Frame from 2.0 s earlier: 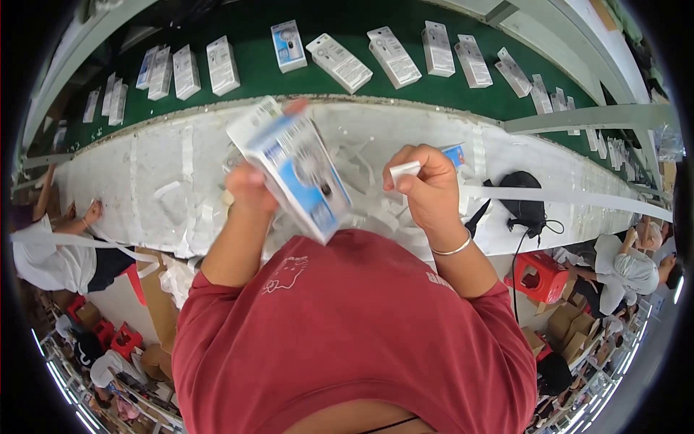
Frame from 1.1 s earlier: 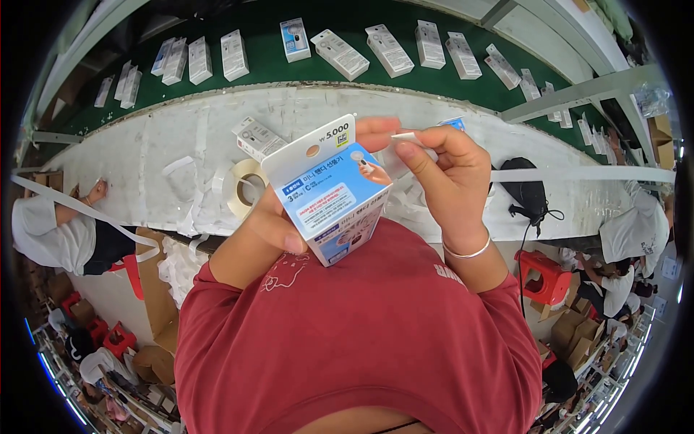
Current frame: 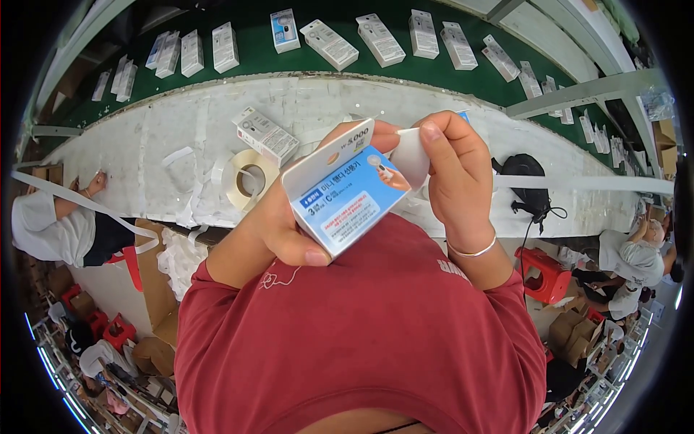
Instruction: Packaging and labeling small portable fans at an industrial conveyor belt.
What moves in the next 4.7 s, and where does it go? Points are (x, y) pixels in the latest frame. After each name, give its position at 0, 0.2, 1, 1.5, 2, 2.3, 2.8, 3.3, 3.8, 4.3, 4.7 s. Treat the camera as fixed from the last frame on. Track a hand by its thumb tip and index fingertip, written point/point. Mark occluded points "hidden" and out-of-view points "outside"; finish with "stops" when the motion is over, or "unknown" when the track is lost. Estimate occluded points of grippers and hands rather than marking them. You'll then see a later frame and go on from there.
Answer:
blue and white fan box: (347, 195) (355, 194) (355, 206) (340, 208) (370, 157) (376, 135) (389, 134) (381, 167) (384, 164) (370, 160) (367, 157)
long white sticker backing strip: (410, 150) (412, 149) (404, 184) (393, 196) (401, 189) (408, 162) (412, 156) (447, 170) (436, 187) (425, 180) (414, 186)
left hand: (318, 284)/(383, 132) (327, 282)/(386, 136) (340, 233)/(310, 149) (329, 210)/(321, 175) (387, 189)/(395, 175) (393, 168)/(399, 159) (403, 169)/(404, 157) (395, 191)/(388, 164) (389, 209)/(380, 178) (377, 205)/(371, 176) (375, 200)/(366, 172)
right hand: (425, 132)/(412, 131) (423, 138)/(414, 136) (405, 179)/(404, 172) (393, 197)/(391, 188) (404, 188)/(407, 172) (407, 172)/(411, 157) (410, 168)/(418, 159) (443, 159)/(442, 155) (429, 174)/(426, 177) (413, 165)/(418, 167) (397, 164)/(409, 169)

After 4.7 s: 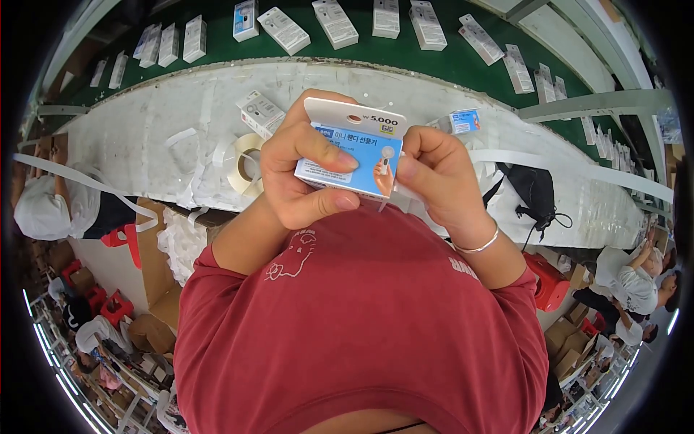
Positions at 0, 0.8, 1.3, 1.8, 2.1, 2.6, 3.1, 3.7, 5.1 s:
blue and white fan box: (352, 155) (344, 144) (364, 159) (364, 166) (340, 166) (333, 185) (331, 195) (356, 222) (385, 231)
long white sticker backing strip: (406, 189) (394, 190) (445, 146) (430, 121) (401, 131) (411, 160) (395, 185) (399, 159) (425, 143)
left hand: (359, 204)/(349, 173) (356, 166)/(324, 110) (341, 183)/(333, 55) (361, 213)/(417, 129) (337, 212)/(401, 123) (325, 170)/(318, 90) (304, 180)/(329, 115) (349, 271)/(393, 179) (392, 227)/(413, 153)
right hand: (388, 164)/(402, 170) (356, 208)/(382, 127) (406, 184)/(415, 143) (393, 139)/(431, 122) (400, 155)/(412, 123) (408, 161)/(412, 143) (392, 180)/(395, 172) (395, 163)/(399, 152) (418, 152)/(425, 143)

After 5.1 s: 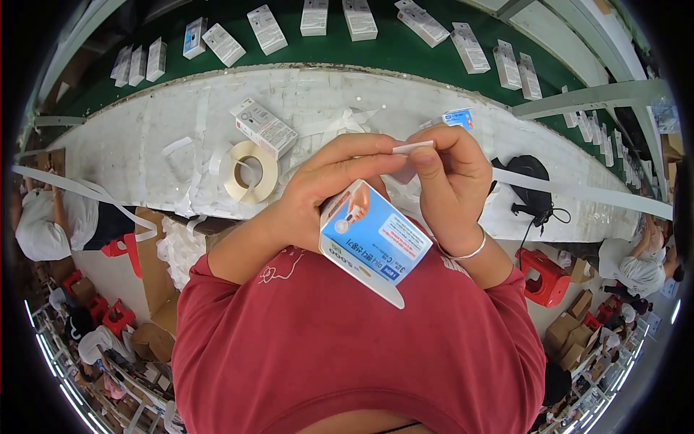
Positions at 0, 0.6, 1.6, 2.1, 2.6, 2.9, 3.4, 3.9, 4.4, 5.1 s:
blue and white fan box: (374, 239) (336, 177) (334, 183) (339, 185) (338, 156) (345, 52) (366, 6) (344, 22) stops
blue and white fan box: (360, 20) (360, 20) (360, 20) (360, 20) (360, 20) (360, 20) (360, 20) outside (397, 123) (390, 166)
long white sticker backing strip: (412, 150) (412, 234) (395, 227) (398, 209) (396, 144) (422, 111) (452, 72) (460, 55) (476, 88) (470, 101)
left hand: (383, 233)/(400, 160) (310, 277)/(318, 114) (345, 211)/(330, 150) (346, 205)/(330, 145) (361, 173)/(334, 121) (347, 41)/(321, 15) (382, 10)/outside outside (403, 81)/(428, 53) (397, 177)/(446, 106)
right hand: (405, 159)/(412, 150) (409, 212)/(402, 202) (386, 205)/(385, 200) (383, 197)/(391, 192) (361, 166)/(393, 158) (415, 91)/(422, 110) (448, 61)/(450, 72) (465, 39)/(458, 51) (458, 32)/(450, 55) (472, 105)/(466, 104)

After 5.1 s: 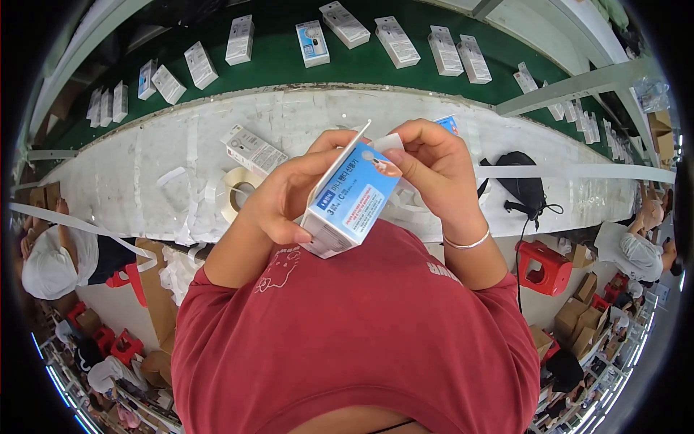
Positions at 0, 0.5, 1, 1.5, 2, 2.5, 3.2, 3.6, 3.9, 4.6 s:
blue and white fan box: (349, 197) (352, 207) (321, 195) (329, 200) (313, 193) (317, 208) (338, 203) (342, 195) (345, 191) (339, 192)
long white sticker backing strip: (388, 144) (380, 154) (367, 152) (369, 159) (372, 172) (377, 198) (386, 230) (399, 224) (401, 220) (394, 231)
left hand: (308, 249)/(360, 156) (300, 243)/(356, 170) (272, 169)/(319, 130) (274, 246)/(331, 161) (278, 212)/(306, 152) (284, 249)/(276, 168) (332, 246)/(316, 214) (345, 237)/(331, 205) (350, 234)/(337, 207) (346, 241)/(333, 223)
right hand: (393, 147)/(387, 146) (378, 174)/(382, 155) (373, 174)/(378, 153) (380, 161)/(375, 144) (375, 170)/(368, 155) (380, 190)/(375, 190) (379, 219)/(384, 225) (390, 208)/(397, 216) (394, 202)/(401, 212) (367, 214)/(384, 212)

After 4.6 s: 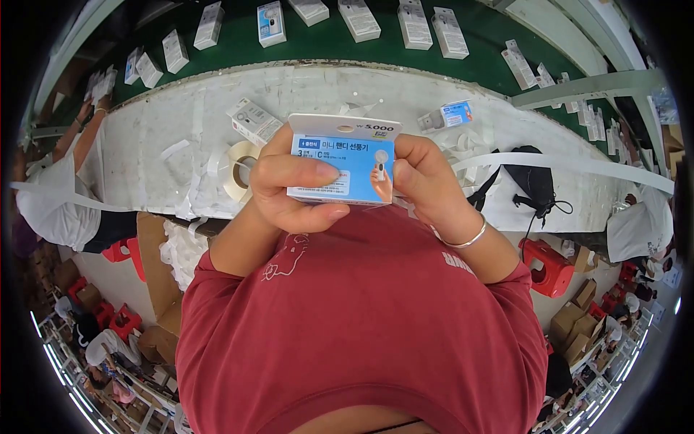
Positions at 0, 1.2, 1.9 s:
blue and white fan box: (344, 163) (330, 152) (337, 185)
long white sticker backing strip: (403, 201) (410, 167) (426, 152)
left hand: (346, 207)/(331, 180) (329, 163)/(289, 99) (340, 168)/(322, 116)
right hand: (373, 177)/(393, 177) (378, 186)/(399, 159) (416, 122)/(420, 150)

